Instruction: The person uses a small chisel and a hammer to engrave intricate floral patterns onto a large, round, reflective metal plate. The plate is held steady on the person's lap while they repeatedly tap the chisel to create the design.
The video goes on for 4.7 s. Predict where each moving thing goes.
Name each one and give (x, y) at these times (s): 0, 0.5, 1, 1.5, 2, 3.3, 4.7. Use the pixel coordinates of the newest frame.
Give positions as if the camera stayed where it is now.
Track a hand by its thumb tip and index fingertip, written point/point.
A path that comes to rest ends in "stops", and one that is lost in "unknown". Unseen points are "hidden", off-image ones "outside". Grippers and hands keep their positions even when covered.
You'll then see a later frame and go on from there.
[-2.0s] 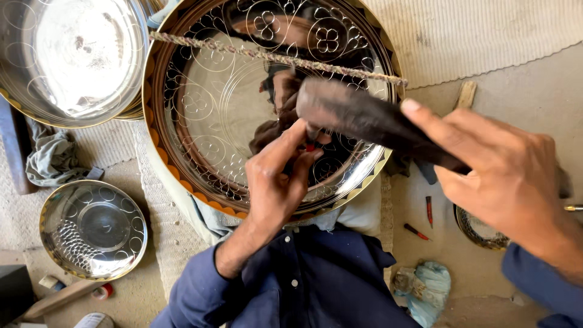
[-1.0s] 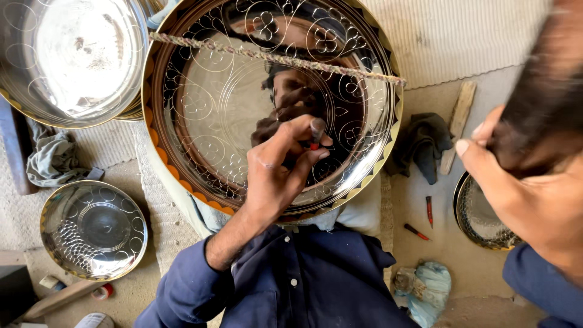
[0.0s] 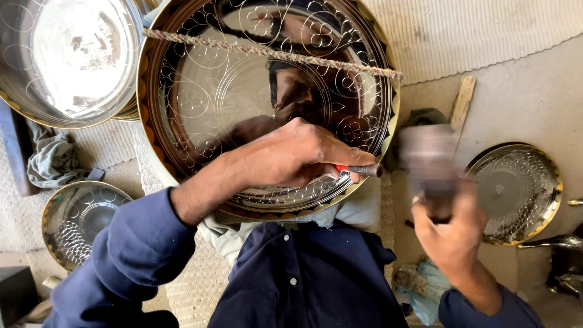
small metal chisel with red band: (357, 169) (319, 141) (292, 145) (312, 145) (344, 159) (291, 153) (354, 175)
dark wooden mallet stick: (433, 173) (385, 112) (360, 108) (428, 85) (422, 166) (360, 103) (439, 170)
left hand: (323, 173)/(374, 160) (311, 154)/(321, 123) (303, 155)/(292, 132) (314, 155)/(313, 130) (331, 171)/(358, 140) (305, 164)/(292, 141) (327, 181)/(367, 166)
right hand: (417, 198)/(438, 172) (424, 155)/(422, 93) (445, 138)/(374, 98) (446, 149)/(436, 93) (431, 201)/(456, 157) (442, 138)/(377, 81) (421, 200)/(456, 167)

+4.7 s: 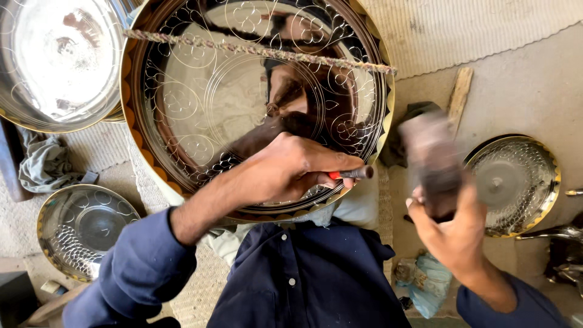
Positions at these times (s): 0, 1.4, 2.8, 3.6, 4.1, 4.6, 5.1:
small metal chisel with red band: (349, 173) (329, 157) (302, 158) (308, 156) (340, 174) (352, 204) (346, 201)
dark wooden mallet stick: (435, 166) (388, 134) (379, 135) (467, 98) (402, 173) (430, 214) (401, 207)
left hand: (321, 179)/(361, 163) (321, 171)/(335, 138) (304, 172)/(305, 141) (315, 174)/(309, 138) (330, 189)/(357, 157) (326, 209)/(369, 205) (324, 203)/(365, 197)
right hand: (417, 197)/(452, 163) (429, 172)/(408, 114) (432, 153)/(378, 101) (443, 157)/(454, 122) (420, 204)/(441, 155) (417, 220)/(447, 215) (417, 224)/(439, 205)

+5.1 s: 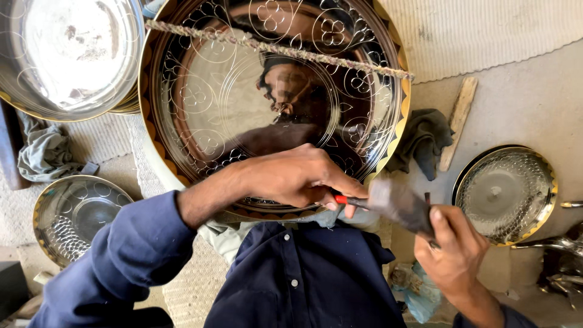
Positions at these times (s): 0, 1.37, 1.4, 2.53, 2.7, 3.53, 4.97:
small metal chisel with red band: (353, 201) (293, 163) (292, 163) (301, 129) (314, 128) (346, 159) outside
dark wooden mallet stick: (405, 210) (370, 123) (365, 112) (428, 163) (446, 194) (421, 166) (466, 150)
left hand: (330, 203)/(373, 198) (306, 176)/(289, 146) (306, 176)/(287, 147) (314, 150)/(317, 125) (317, 151)/(320, 113) (328, 169)/(360, 142) outside
right hand: (420, 227)/(444, 209) (439, 137)/(367, 90) (436, 133)/(365, 87) (415, 198)/(439, 157) (381, 203)/(414, 186) (435, 200)/(467, 164) (399, 167)/(434, 140)

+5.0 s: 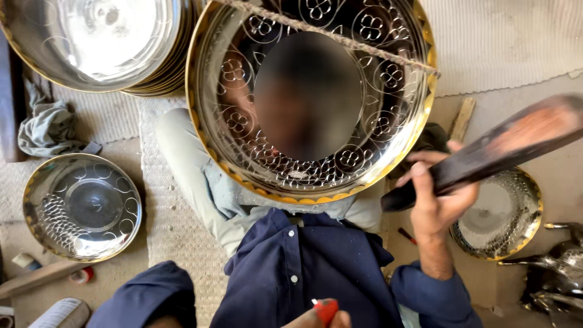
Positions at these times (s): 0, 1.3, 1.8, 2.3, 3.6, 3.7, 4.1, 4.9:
small metal chisel with red band: (325, 310) (262, 148) (294, 131) (346, 147) (345, 145) (352, 152) (356, 181) (356, 169)
dark wooden mallet stick: (483, 155) (453, 161) (458, 192) (451, 206) (407, 161) (434, 169) (425, 220) (472, 227)
left hand: outside (267, 143)/(264, 128) (297, 149)/(299, 116) (332, 155)/(359, 126) (331, 154)/(361, 131) (334, 159)/(368, 142) (334, 180)/(380, 182) (333, 170)/(379, 161)
right hand: (418, 167)/(451, 145) (393, 180)/(413, 174) (395, 196)/(407, 191) (395, 225)/(423, 206) (425, 203)/(448, 157) (416, 209)/(448, 169) (389, 230)/(427, 221) (414, 226)/(485, 224)

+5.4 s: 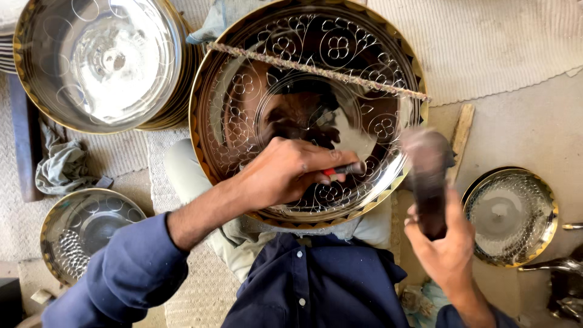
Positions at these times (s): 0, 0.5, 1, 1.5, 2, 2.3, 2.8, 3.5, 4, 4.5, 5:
small metal chisel with red band: (342, 169) (303, 155) (341, 182) (340, 201) (341, 172) (333, 164) (297, 146) (338, 184) (334, 161) (332, 168) (298, 149)
dark wooden mallet stick: (428, 182) (378, 148) (433, 201) (382, 219) (480, 225) (390, 179) (388, 120) (388, 206) (405, 208) (436, 180) (374, 150)
left hand: (322, 178)/(356, 156) (307, 162)/(311, 135) (317, 183)/(356, 174) (317, 189)/(364, 188) (322, 180)/(355, 165) (314, 169)/(344, 152) (299, 160)/(298, 128) (317, 185)/(354, 176) (316, 175)/(348, 160) (313, 174)/(344, 156) (293, 161)/(302, 132)
right hand: (410, 219)/(445, 178) (430, 180)/(418, 128) (395, 229)/(426, 199) (377, 238)/(408, 226) (411, 223)/(482, 208) (404, 212)/(433, 172) (421, 165)/(414, 115) (388, 233)/(420, 203) (385, 229)/(420, 210) (406, 214)/(440, 175) (416, 176)/(409, 128)

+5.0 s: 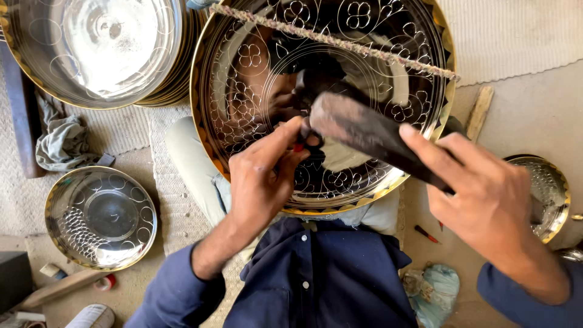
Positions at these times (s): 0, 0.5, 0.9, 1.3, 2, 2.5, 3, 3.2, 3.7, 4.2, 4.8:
small metal chisel with red band: (302, 138) (302, 141) (327, 150) (336, 166) (319, 141) (317, 149) (281, 151) (274, 153) (267, 151) (280, 145) (308, 147)
dark wooden mallet stick: (384, 139) (392, 122) (454, 159) (417, 184) (403, 200) (485, 146) (379, 141) (366, 131) (355, 112) (361, 122) (388, 142)
left hand: (297, 151)/(306, 120) (299, 154)/(300, 123) (308, 164)/(331, 135) (314, 176)/(348, 156) (306, 157)/(331, 135) (299, 163)/(321, 129) (286, 157)/(277, 124) (281, 157)/(267, 134) (281, 160)/(259, 139) (288, 160)/(274, 131) (301, 166)/(309, 129)
right hand: (430, 169)/(425, 117) (431, 165)/(423, 109) (422, 198)/(482, 148) (400, 219)/(433, 177) (390, 228)/(424, 200) (427, 193)/(453, 154) (430, 157)/(388, 110) (433, 152)/(375, 107) (431, 136)/(385, 88) (424, 153)/(378, 93) (429, 182)/(420, 121)

